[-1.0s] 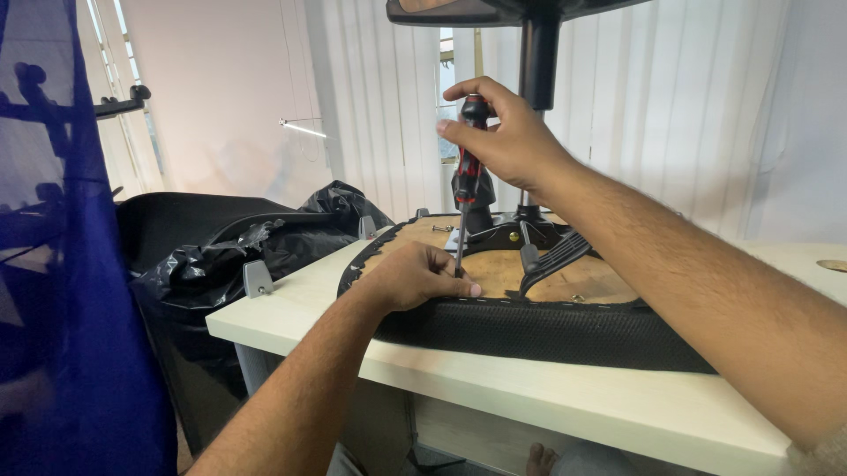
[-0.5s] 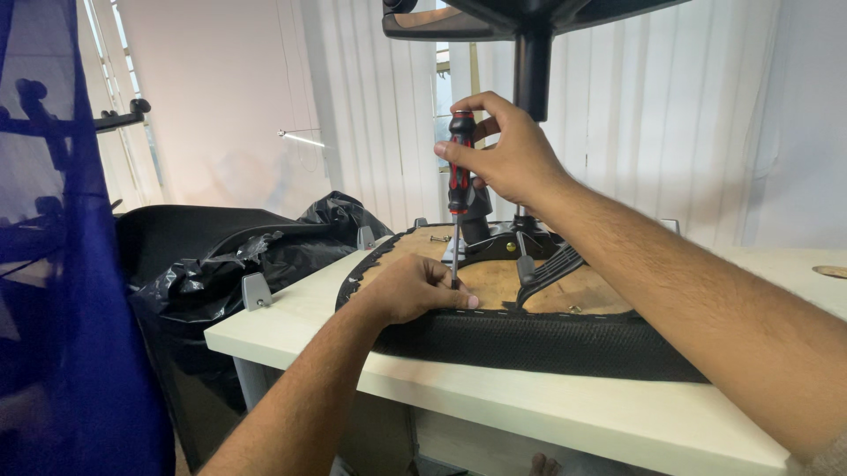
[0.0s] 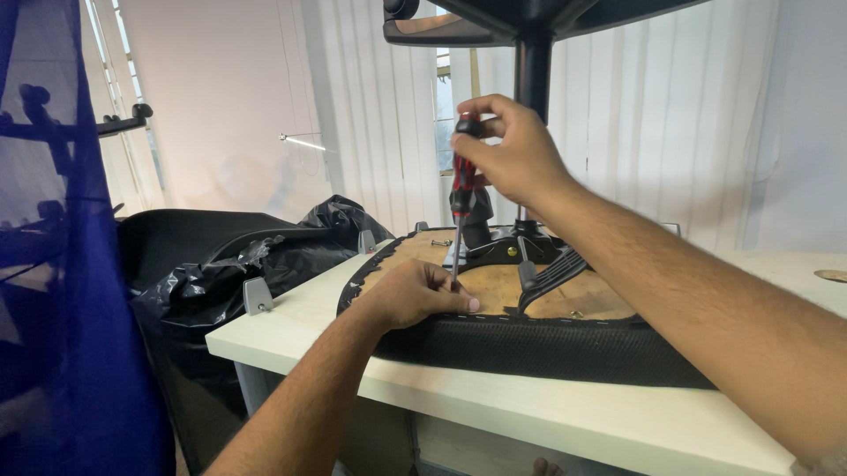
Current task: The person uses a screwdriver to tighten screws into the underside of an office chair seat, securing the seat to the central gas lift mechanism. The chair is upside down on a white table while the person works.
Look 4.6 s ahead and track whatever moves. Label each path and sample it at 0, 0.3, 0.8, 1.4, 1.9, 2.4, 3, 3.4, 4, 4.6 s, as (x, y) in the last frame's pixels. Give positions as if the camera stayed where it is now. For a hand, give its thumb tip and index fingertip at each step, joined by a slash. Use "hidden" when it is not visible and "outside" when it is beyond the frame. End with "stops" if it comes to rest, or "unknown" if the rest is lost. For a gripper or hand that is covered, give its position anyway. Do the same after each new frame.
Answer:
red and black screwdriver: (462, 189) (516, 127) (516, 144) (571, 129) (586, 174) (585, 200) (572, 232) (563, 240) (591, 245) (544, 230)
black office chair seat with gas lift: (527, 287) (527, 287) (527, 287) (527, 287) (527, 287) (527, 287) (520, 293) (519, 296) (535, 294) (540, 307)
small metal screw: (453, 290) (450, 270) (417, 243) hidden hidden hidden hidden hidden hidden hidden
left hand: (476, 309)/(455, 309) (452, 273)/(443, 285) (415, 256)/(407, 243) (455, 237)/(445, 232) (479, 306)/(482, 308) (460, 305)/(471, 307) (512, 326)/(472, 314) (529, 327)/(474, 324) (455, 296)/(450, 307) (425, 262)/(441, 276)
right hand: (460, 138)/(466, 111) (521, 78)/(534, 52) (527, 96)/(539, 73) (565, 68)/(568, 80) (570, 105)/(576, 97) (570, 130)/(574, 128) (512, 200)/(530, 215) (505, 214)/(523, 222) (528, 214)/(551, 230) (558, 153)/(550, 161)

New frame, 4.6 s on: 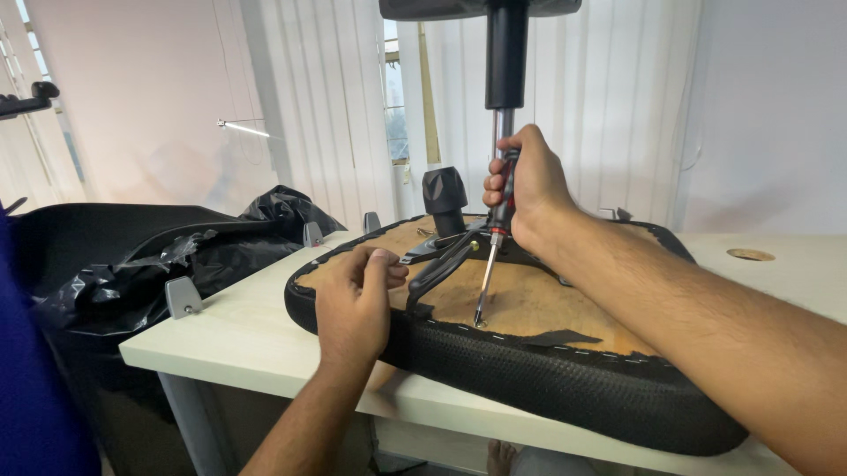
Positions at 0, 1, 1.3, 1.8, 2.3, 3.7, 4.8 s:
red and black screwdriver: (500, 218) (488, 211) (485, 213) (471, 210) stops
left hand: (380, 253)/(398, 267) (490, 341)/(470, 315) (476, 333)/(466, 320) (484, 330)/(466, 321) (483, 330)/(466, 326) (485, 329)/(466, 319) (488, 326)/(459, 316)
right hand: (512, 140)/(504, 149) (497, 110)/(475, 127) (499, 111)/(478, 128) (454, 115)/(443, 136) (453, 140)/(452, 138) (455, 141)/(441, 121) (460, 137)/(450, 116)

